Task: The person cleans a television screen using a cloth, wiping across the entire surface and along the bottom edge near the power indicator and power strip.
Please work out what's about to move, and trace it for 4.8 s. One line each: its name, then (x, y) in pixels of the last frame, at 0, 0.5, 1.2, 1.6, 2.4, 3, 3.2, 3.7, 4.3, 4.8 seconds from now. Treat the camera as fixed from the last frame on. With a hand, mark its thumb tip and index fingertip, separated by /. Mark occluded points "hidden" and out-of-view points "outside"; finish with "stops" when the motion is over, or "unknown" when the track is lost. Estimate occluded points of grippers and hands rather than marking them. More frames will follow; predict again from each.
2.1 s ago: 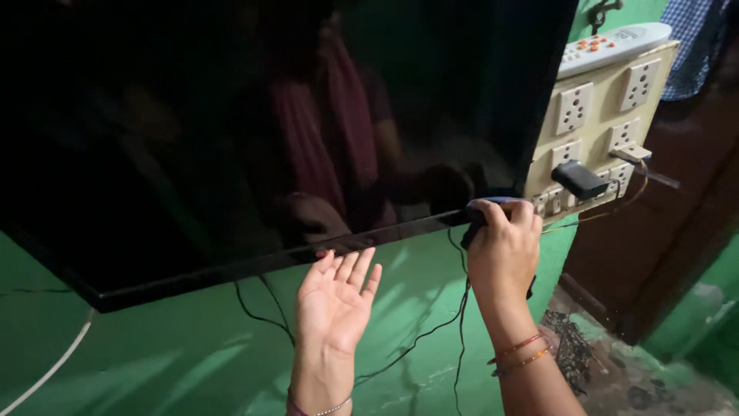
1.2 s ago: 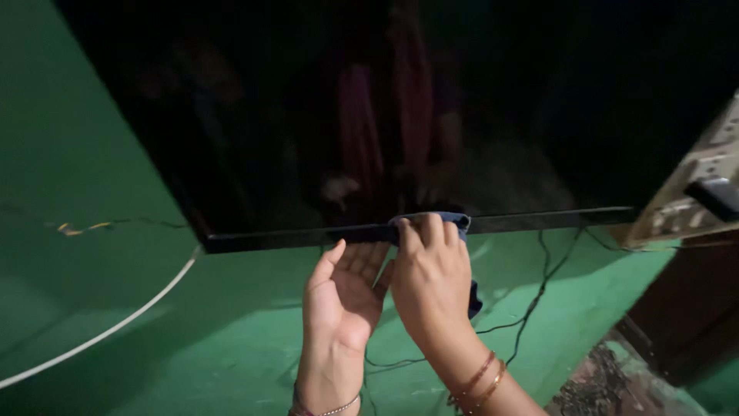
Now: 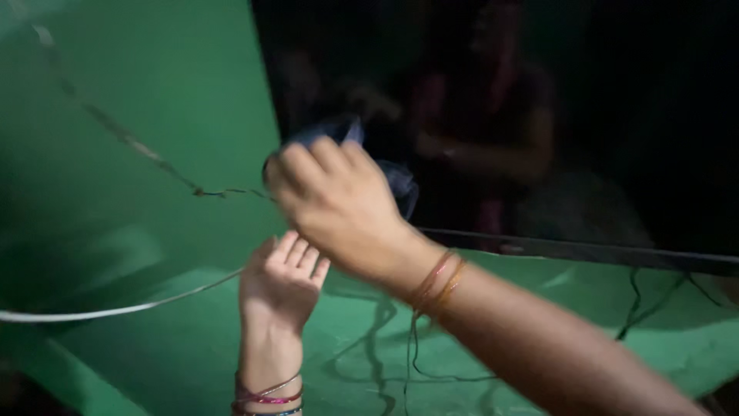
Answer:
dark blue cleaning cloth: (352, 153) (329, 205) outside (307, 204) outside (566, 87) (604, 38) outside outside (493, 125)
left hand: (270, 239)/(297, 226) (254, 232)/(281, 225) (241, 238)/(271, 231) (235, 234)/(264, 224) (233, 232)/(235, 219) (314, 183)/(293, 157) (371, 178)/(347, 144) (458, 183)/(443, 143) (355, 164)/(327, 130) (276, 172)/(257, 152)
right hand: (303, 210)/(291, 180) (316, 257)/(297, 224) (232, 95)/(199, 60) (292, 253)/(270, 225) (290, 71)/outside (465, 70)/outside (539, 76)/outside outside (698, 99)/outside (418, 162)/(412, 113)

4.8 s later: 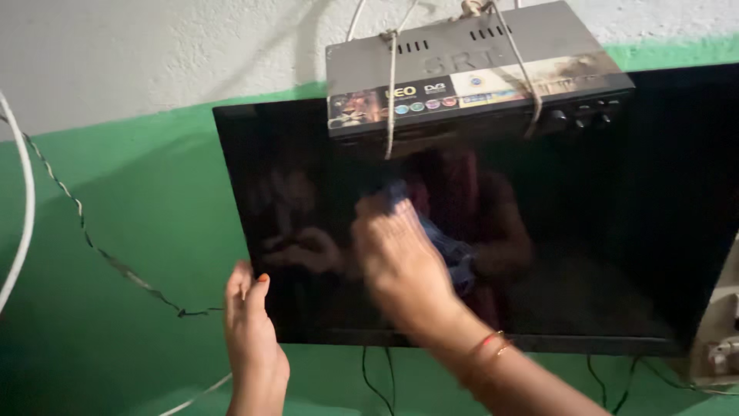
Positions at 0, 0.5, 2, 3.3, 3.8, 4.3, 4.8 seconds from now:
dark blue cleaning cloth: (427, 229) (401, 238) (303, 279) (483, 261) (409, 314) (598, 319) (498, 298)
left hand: (260, 278)/(245, 259) (254, 279)/(243, 260) (229, 275)/(244, 261) (272, 304)/(261, 283) (335, 342)/(330, 321) (360, 335)/(364, 322) (332, 339)/(344, 328)
right hand: (372, 263)/(361, 227) (367, 277)/(350, 245) (276, 309)/(262, 273) (479, 304)/(470, 260) (415, 343)/(398, 307) (598, 350)/(593, 306) (488, 343)/(496, 295)

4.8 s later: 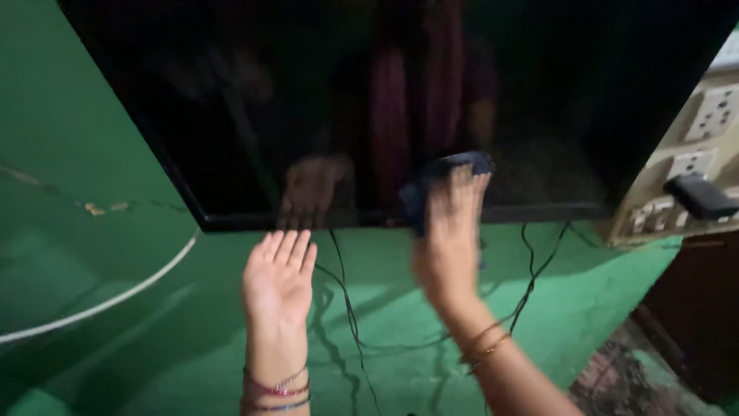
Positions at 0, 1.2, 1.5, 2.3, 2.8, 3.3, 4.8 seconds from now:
dark blue cleaning cloth: (439, 187) (494, 14) (338, 151) outside (612, 152) (494, 125) (303, 93)
left hand: (266, 239)/(282, 230) (208, 250)/(219, 246) (202, 249)/(216, 244) (359, 191)/(338, 141) (366, 206)/(352, 160) (275, 220)/(250, 182) (143, 188)/(146, 173)
right hand: (426, 233)/(436, 183) (469, 82)/outside (296, 182)/(278, 137) (667, 33)/outside (590, 185)/(622, 131) (448, 182)/(474, 123) (253, 115)/(243, 52)

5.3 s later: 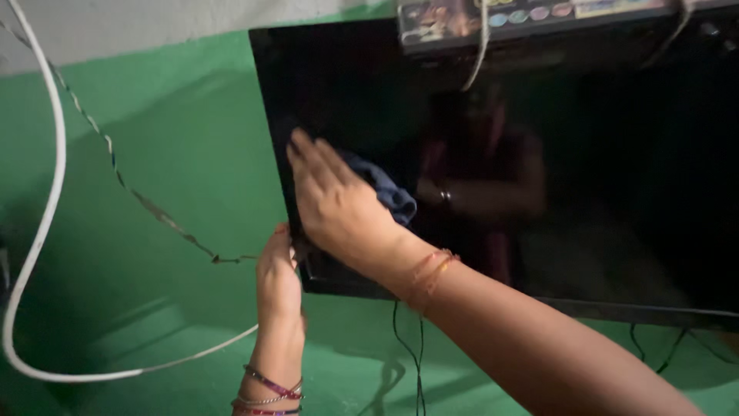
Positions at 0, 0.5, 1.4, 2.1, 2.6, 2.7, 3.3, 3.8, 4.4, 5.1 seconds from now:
dark blue cleaning cloth: (364, 179) (365, 264) (693, 314) (382, 279) (542, 301) (615, 308) outside (512, 224) outside (346, 142)
left hand: (280, 229)/(298, 215) (278, 227)/(286, 219) (315, 273)/(302, 255) (292, 312)/(289, 290) (331, 309)/(322, 290) (353, 303)/(334, 285) (379, 293)/(350, 272) (309, 306)/(298, 292) (284, 251)/(261, 239) (270, 234)/(288, 215)
right hand: (315, 197)/(306, 160) (353, 305)/(334, 275) (697, 348)/(637, 325) (361, 319)/(341, 290) (539, 335)/(508, 302) (609, 340)/(569, 306) (716, 185)/(731, 122) (478, 262)/(460, 229) (677, 180)/outside (299, 183)/(290, 134)

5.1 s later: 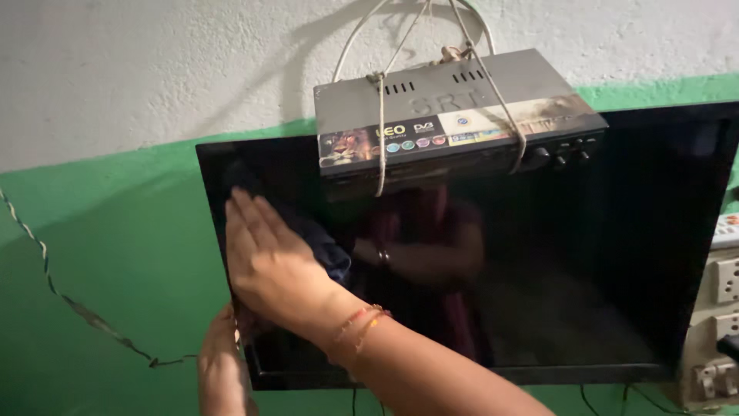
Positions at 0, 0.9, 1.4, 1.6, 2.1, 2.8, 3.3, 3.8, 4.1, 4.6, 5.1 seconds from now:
dark blue cleaning cloth: (289, 225) (225, 157) (281, 281) (296, 298) (236, 166) (308, 345) (357, 300) (591, 199) (661, 172) (655, 221) (517, 315)
left hand: (222, 315)/(241, 292) (217, 310)/(225, 303) (202, 312)/(228, 304) (194, 311)/(232, 299) (191, 287)/(227, 286) (177, 275)/(227, 273) (225, 273)/(230, 269) (354, 294)/(322, 251) (437, 313)/(413, 260) (483, 362)/(467, 310) (394, 370)/(393, 352)
right hand: (246, 266)/(236, 223) (229, 209)/(218, 174) (252, 332)/(238, 298) (284, 351)/(273, 330) (239, 209)/(236, 180) (312, 394)/(291, 366) (332, 344)/(320, 321) (589, 255)/(576, 217) (640, 230)/(641, 177) (641, 276)/(642, 217) (522, 352)/(506, 316)

